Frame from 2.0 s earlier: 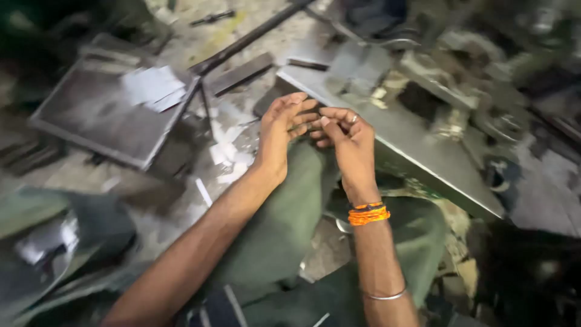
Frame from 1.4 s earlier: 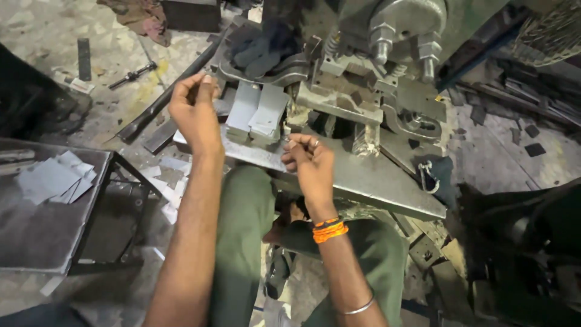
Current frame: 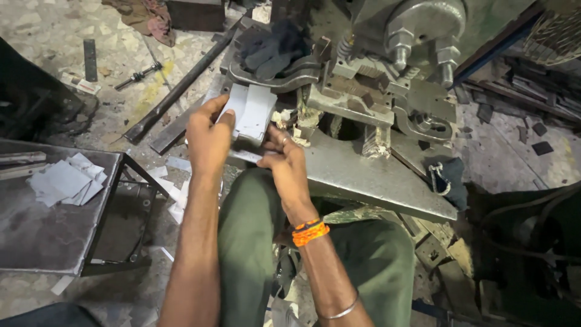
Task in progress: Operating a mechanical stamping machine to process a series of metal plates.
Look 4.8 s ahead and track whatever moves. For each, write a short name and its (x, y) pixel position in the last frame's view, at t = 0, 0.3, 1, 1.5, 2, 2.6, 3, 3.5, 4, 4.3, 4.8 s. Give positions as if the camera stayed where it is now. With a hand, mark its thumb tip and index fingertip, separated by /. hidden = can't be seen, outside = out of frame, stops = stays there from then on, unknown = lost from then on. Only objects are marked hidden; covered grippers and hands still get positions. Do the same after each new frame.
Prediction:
stack of grey metal plates: (235, 107) (244, 113) (285, 115) (289, 118) (283, 122) (282, 141) (271, 149) (307, 166) (341, 170) (336, 166) (335, 169)
stack of grey metal plates: (258, 113) (266, 118) (312, 119) stops
left hand: (231, 111)/(228, 95) (237, 119)/(234, 102) (280, 105)/(279, 86) (291, 95)/(294, 78) (298, 100)/(299, 95) (286, 115)/(287, 111) (274, 120)/(271, 122) (271, 152)/(326, 147) (351, 169)/(355, 164) (351, 178)/(354, 163) (354, 184)/(355, 164)
right hand: (264, 160)/(266, 127) (262, 146)/(276, 129) (298, 140)/(328, 117) (300, 151)/(325, 133) (283, 179)/(290, 160) (265, 167)/(272, 169) (266, 161)/(260, 163) (320, 188)/(300, 182) (403, 198)/(381, 208) (373, 183)/(379, 174) (367, 176)/(369, 176)

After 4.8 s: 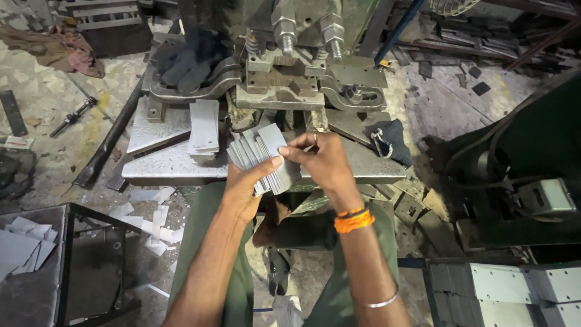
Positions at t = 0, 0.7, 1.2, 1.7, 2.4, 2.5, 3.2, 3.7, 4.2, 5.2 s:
stack of grey metal plates: (261, 159) (254, 156) (252, 152) (254, 153) (252, 154) (254, 154) (252, 156) (253, 154) (249, 155) (256, 153)
single grey metal plate: (275, 145) (290, 100) (297, 82) (296, 81) (296, 78) (297, 78) (297, 79) (296, 83) (295, 105) hidden
left hand: (276, 164)/(270, 146) (265, 163)/(261, 141) (269, 160)/(264, 148) (268, 162)/(261, 149) (266, 161)/(258, 149) (268, 162)/(261, 153) (270, 164)/(264, 152) (269, 164)/(262, 155) (263, 164)/(258, 152) (268, 158)/(259, 142)
right hand: (284, 151)/(286, 151) (301, 111)/(295, 112) (288, 80)/(288, 87) (291, 82)/(288, 90) (291, 80)/(285, 90) (291, 82)/(286, 89) (292, 84)/(287, 91) (293, 84)/(286, 89) (298, 116)/(298, 123) (289, 154)/(292, 148)

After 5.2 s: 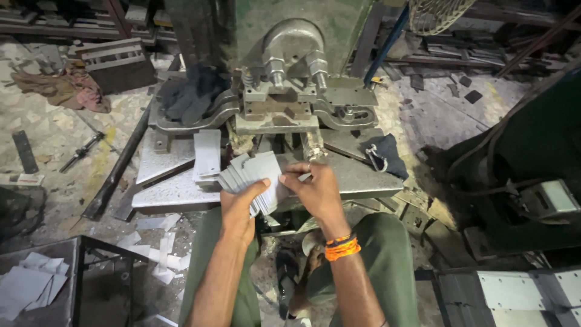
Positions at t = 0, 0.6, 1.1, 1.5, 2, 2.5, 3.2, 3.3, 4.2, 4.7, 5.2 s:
stack of grey metal plates: (251, 179) (251, 179) (247, 180) (248, 178) (248, 178) (249, 179) (246, 183) (249, 183) (274, 191) (277, 191) (272, 190)
stack of grey metal plates: (207, 155) (207, 155) (207, 155) (207, 155) (207, 155) (207, 155) (207, 155) (207, 155) (203, 151) (208, 154) (186, 151)
single grey metal plate: (268, 167) (286, 136) (285, 106) (284, 104) (285, 104) (285, 107) (299, 148) (308, 165) (297, 178) stops
left hand: (263, 183)/(254, 168) (265, 180)/(255, 166) (268, 185)/(261, 171) (269, 185)/(261, 172) (268, 186)/(261, 174) (269, 185)/(261, 175) (263, 184)/(252, 169) (263, 185)/(257, 170) (267, 192)/(271, 183) (279, 192)/(287, 192) (282, 193)/(290, 194)
right hand: (283, 178)/(285, 172) (301, 144)/(293, 150) (278, 109)/(277, 114) (282, 108)/(278, 118) (280, 108)/(275, 116) (281, 110)/(276, 115) (305, 158)/(302, 162) (314, 172)/(317, 180) (191, 154)/(218, 155) (213, 150)/(227, 141) (187, 146)/(203, 133)

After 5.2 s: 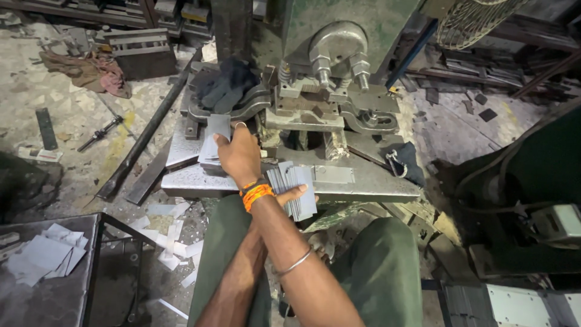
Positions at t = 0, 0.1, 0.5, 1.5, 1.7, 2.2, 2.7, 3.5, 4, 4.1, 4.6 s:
stack of grey metal plates: (292, 187) (291, 185) (270, 177) (269, 178) (270, 181) (270, 176) (263, 175) (263, 175) (262, 174) (262, 175) (257, 175)
single grey metal plate: hidden hidden (289, 170) (315, 143) (333, 136) (319, 136) (312, 110) (314, 107) (314, 109) (314, 112) (319, 134)
left hand: (303, 191)/(310, 193) (300, 189)/(306, 191) (277, 185)/(275, 173) (278, 182)/(270, 167) (289, 190)/(281, 173) (277, 183)/(270, 165) (270, 180)/(259, 158) (269, 178)/(260, 161) (268, 178)/(260, 159) (268, 178)/(260, 161) (261, 178)/(253, 161)
right hand: (216, 136)/(231, 125) (216, 135)/(233, 126) (298, 163)/(307, 154) (323, 148)/(324, 155) (335, 138)/(334, 144) (327, 145)/(321, 146) (305, 110)/(303, 114) (310, 108)/(302, 116) (310, 108)/(303, 115) (309, 109)/(302, 115) (320, 143)/(315, 146)

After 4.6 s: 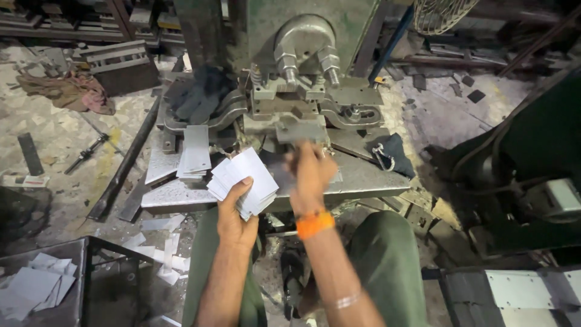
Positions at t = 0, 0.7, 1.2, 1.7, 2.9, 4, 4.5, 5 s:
single grey metal plate: (300, 133) (332, 171) stops
single grey metal plate: hidden (271, 166) (296, 159) (294, 158) (284, 117) (296, 108) stops
left hand: (246, 182)/(238, 166) (263, 184)/(250, 166) (258, 184)/(242, 168) (256, 182)/(241, 168) (257, 183)/(243, 167) (257, 182)/(247, 168) (257, 181)/(243, 167) (255, 180)/(243, 167)
right hand: (303, 142)/(298, 145) (280, 168)/(284, 169) (305, 153)/(307, 162) (302, 154)/(303, 156) (292, 129)/(292, 128) (291, 108)/(291, 113) stops

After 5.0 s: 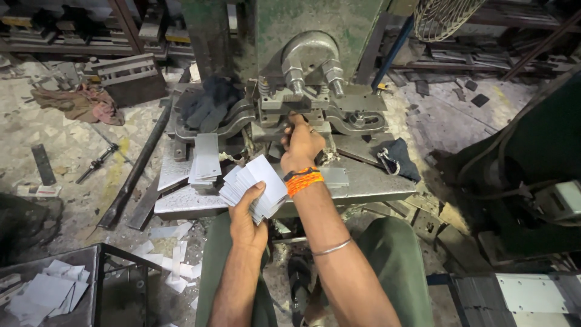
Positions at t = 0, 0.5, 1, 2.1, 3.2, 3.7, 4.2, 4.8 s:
single grey metal plate: (300, 115) (294, 135) (275, 162) (298, 114) stops
right hand: (293, 114)/(293, 121) (300, 144)/(302, 144) (275, 188)/(273, 180) (296, 115)/(292, 119) (294, 113)/(291, 121) (292, 114)/(289, 120) (294, 116)/(290, 119) (294, 116)/(296, 123)

